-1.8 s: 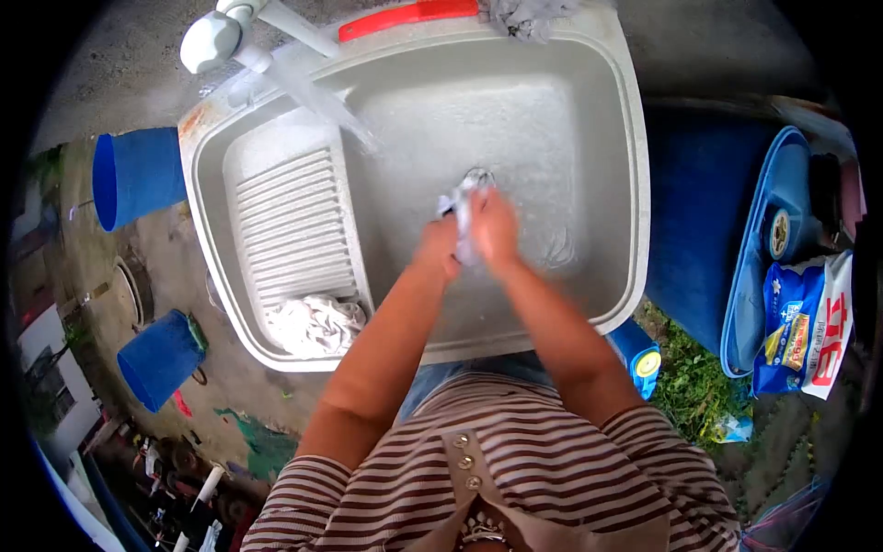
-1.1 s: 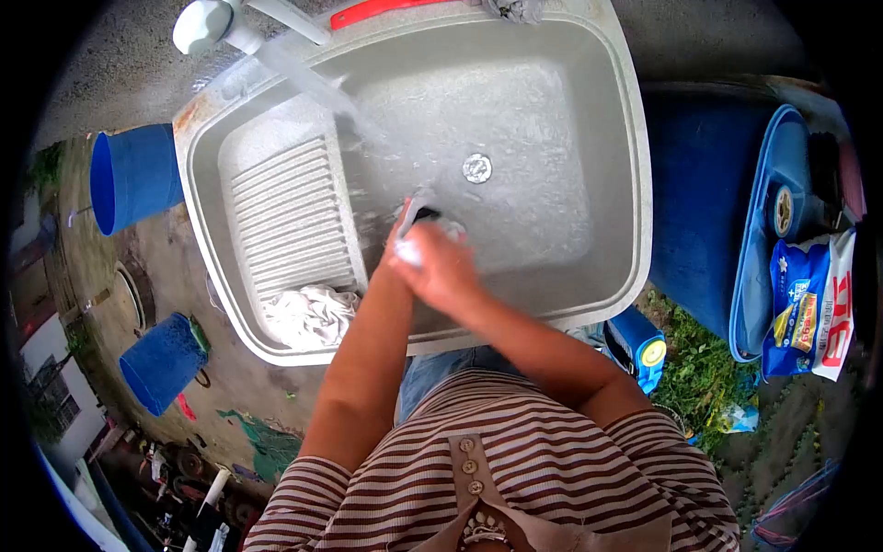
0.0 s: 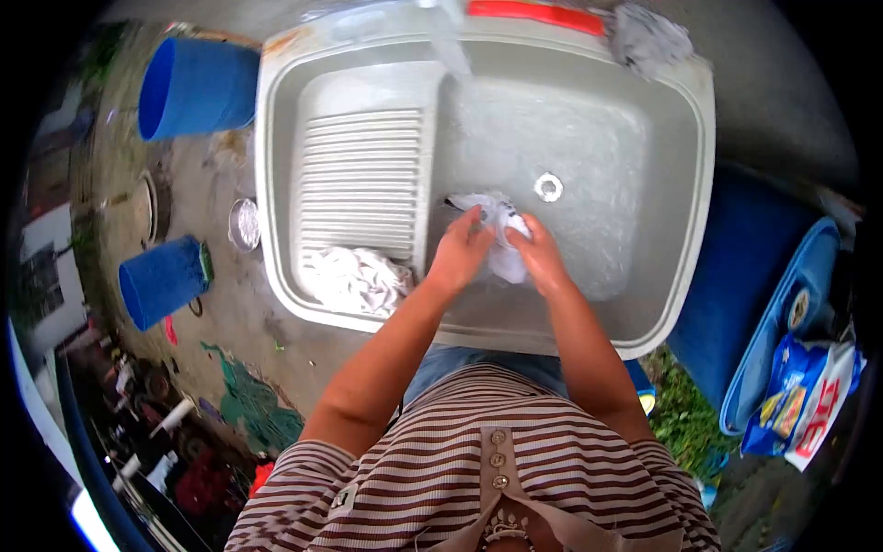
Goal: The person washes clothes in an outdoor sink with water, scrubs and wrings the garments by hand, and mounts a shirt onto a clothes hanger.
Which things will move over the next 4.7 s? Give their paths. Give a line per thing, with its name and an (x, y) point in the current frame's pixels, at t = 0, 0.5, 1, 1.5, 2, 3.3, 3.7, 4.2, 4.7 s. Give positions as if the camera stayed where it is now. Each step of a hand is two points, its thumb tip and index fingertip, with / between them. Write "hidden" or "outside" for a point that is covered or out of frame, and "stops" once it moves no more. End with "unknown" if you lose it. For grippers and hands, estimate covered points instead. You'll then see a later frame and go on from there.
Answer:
white T-shirt with black collar: (499, 232) (495, 231) (366, 192) (369, 204) (369, 220) (367, 198) (383, 211) (404, 228) (536, 179)
crumpled white garment: (357, 280) (444, 275) (570, 253) stops
left hand: (484, 234)/(473, 212) (460, 297)/(446, 270) (346, 210)/(336, 196) (366, 210)/(361, 203) (364, 216)/(359, 213) (359, 189)/(355, 189) (367, 187)/(361, 186) (349, 235)/(348, 235) (516, 209)/(511, 172)
right hand: (509, 231)/(514, 219) (479, 214)/(481, 197) (358, 205)/(359, 197) (375, 213)/(374, 203) (370, 205)/(373, 201) (368, 190)/(370, 191) (366, 177)/(365, 179) (486, 214)/(499, 209) (572, 190)/(579, 165)

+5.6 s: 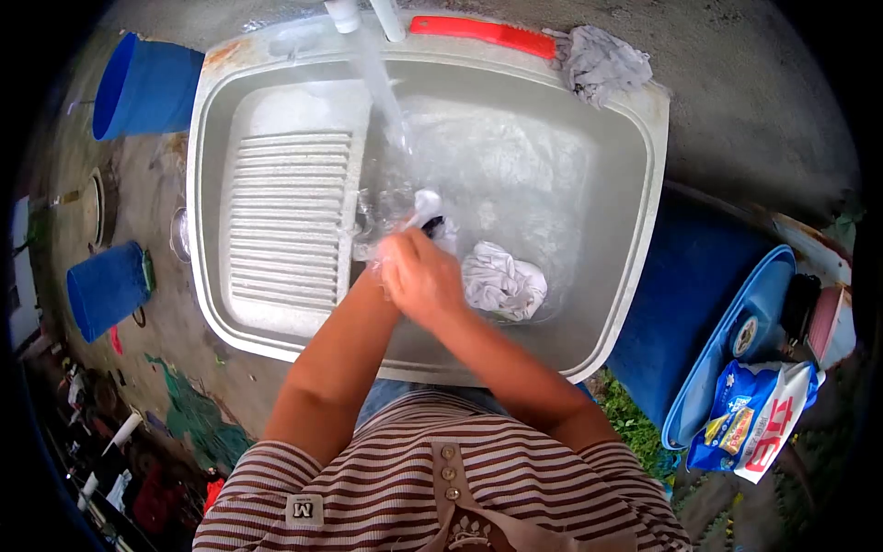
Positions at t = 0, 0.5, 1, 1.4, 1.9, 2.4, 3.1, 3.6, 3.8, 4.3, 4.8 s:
white T-shirt with black collar: (425, 221) (470, 228) (480, 191) (473, 207) (431, 251) (427, 207) (426, 273) (391, 287) (385, 413) (358, 313) (442, 290)
left hand: (437, 220)/(454, 221) (461, 235)/(473, 208) (443, 237)/(444, 187) (424, 230)/(416, 207) (430, 225)/(444, 224) (401, 202)/(427, 228) (395, 241)/(458, 261) (419, 304)/(424, 297) (368, 410)/(441, 419) (413, 312)/(397, 302) (448, 312)/(435, 264)
right hand: (405, 245)/(404, 235) (489, 236)/(483, 215) (524, 202)/(541, 182) (501, 203)/(515, 181) (438, 211)/(444, 217) (435, 230)/(445, 212) (430, 218)/(416, 200) (369, 263)/(358, 233) (461, 319)/(385, 251) (338, 263)/(333, 258) (513, 295)/(537, 263)

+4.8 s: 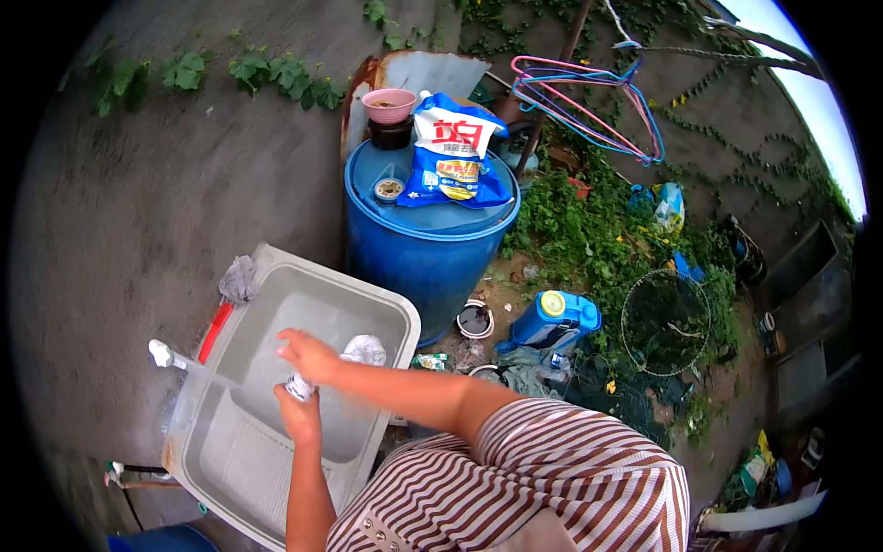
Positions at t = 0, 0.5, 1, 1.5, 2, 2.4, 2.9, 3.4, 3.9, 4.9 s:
white T-shirt with black collar: (299, 388) (295, 436) (285, 452) (296, 453) (297, 511) outside outside outside outside hidden
purple clothes hanger: (586, 108) (586, 108) (582, 102) (491, 183) (372, 301) (247, 442) outside outside hidden hidden
left hand: (312, 389)/(286, 387) (310, 444)/(293, 440) (294, 455)/(284, 458) (290, 462)/(297, 455) (289, 518)/(291, 509) outside outside outside outside unknown
right hand: (282, 349)/(282, 338) (598, 149)/(594, 145) (631, 89)/(637, 85) (658, 101)/(654, 95) (383, 297)/(371, 294) (283, 469)/(281, 472) outside outside unknown

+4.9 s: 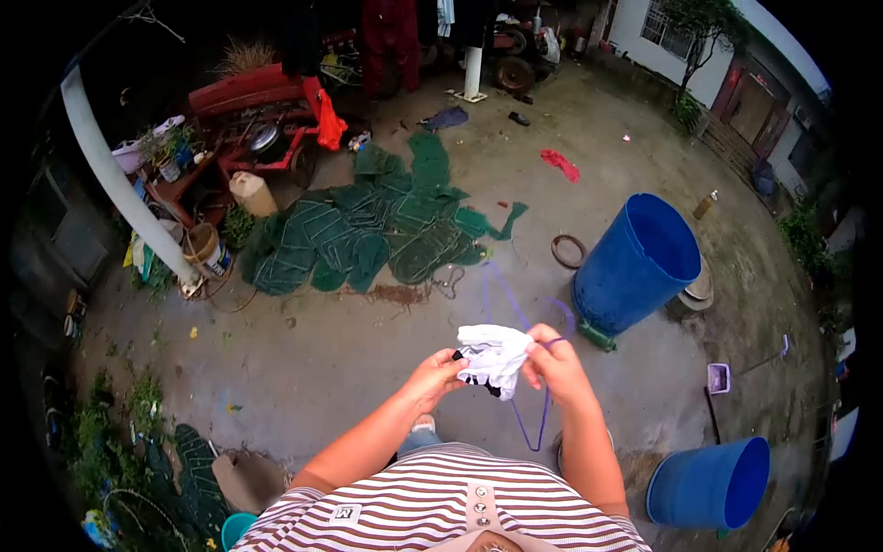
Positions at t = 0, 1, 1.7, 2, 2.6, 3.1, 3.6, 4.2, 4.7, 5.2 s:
white T-shirt with black collar: (493, 357) (556, 183) (541, 143) (518, 106) (519, 72) (528, 59) (524, 50) (493, 52) (478, 46) (469, 38)
purple clothes hanger: (526, 345) (541, 169) (542, 129) (546, 111) (528, 79) (531, 65) (512, 62) (486, 54) (465, 46) (455, 45)
left hand: (464, 359)/(465, 352) (527, 177)/(525, 167) (531, 131)/(525, 132) (516, 106)/(516, 108) (504, 81)/(508, 76) (522, 67)/(522, 63) (512, 51)/(510, 48) (479, 52)/(477, 52) (460, 51)/(457, 51) (449, 45)/(448, 44)
right hand: (527, 344)/(525, 347) (558, 189)/(557, 191) (551, 142)/(553, 142) (561, 116)/(558, 114) (535, 81)/(531, 80) (530, 65)/(528, 65) (515, 70)/(514, 73) (510, 64)/(507, 63) (495, 44)/(491, 47) (480, 45)/(477, 45)

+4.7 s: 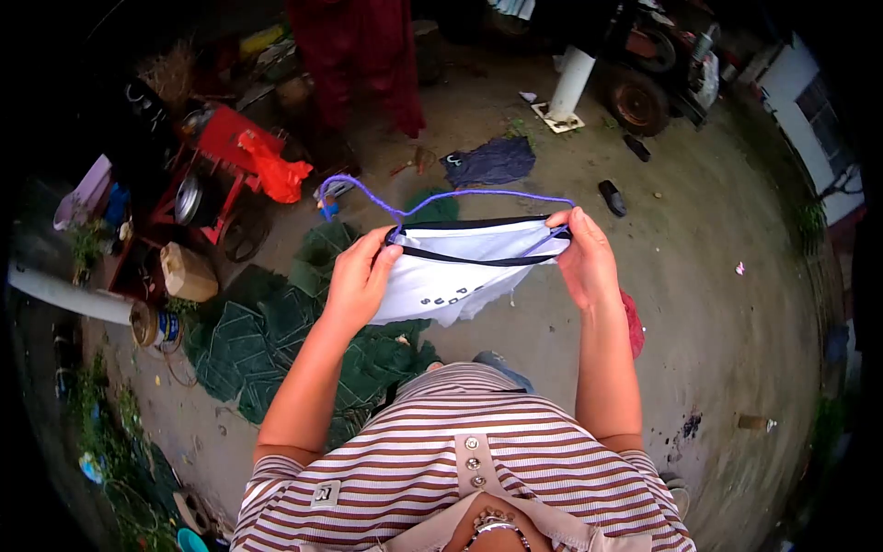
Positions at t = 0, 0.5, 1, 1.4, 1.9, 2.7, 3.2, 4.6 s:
white T-shirt with black collar: (462, 272) (418, 238) (372, 217) (323, 201) (219, 5) (169, 42) (172, 87) hidden
purple clothes hanger: (435, 208) (388, 211) (346, 176) (325, 126) outside hidden hidden hidden
left hand: (396, 248)/(395, 231) (342, 233)/(346, 219) (315, 204)/(318, 184) (266, 228)/(267, 227) (239, 265)/(250, 269) (378, 483)/(390, 478) outside/(435, 545) outside
right hand: (582, 210)/(555, 221) (521, 186)/(513, 174) (461, 176)/(456, 145) (429, 108)/(428, 118) outside/(327, 5) (218, 4)/outside (307, 393)/(305, 395) outside

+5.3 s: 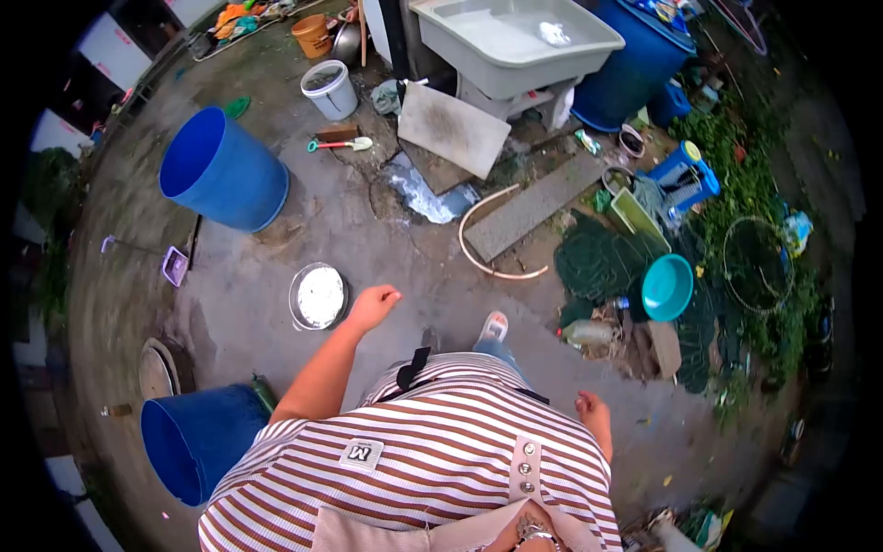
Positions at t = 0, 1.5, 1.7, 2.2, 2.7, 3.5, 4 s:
crumpled white garment: (553, 33) (553, 33) (553, 33) (553, 33) (553, 33) (538, 37) (555, 12)
left hand: (401, 296)/(400, 297) (512, 68)/(492, 57) stops
right hand: (579, 400)/(581, 392) (555, 4)/(549, 2) outside outside outside (538, 62)/(533, 54) (568, 17)/(564, 11)

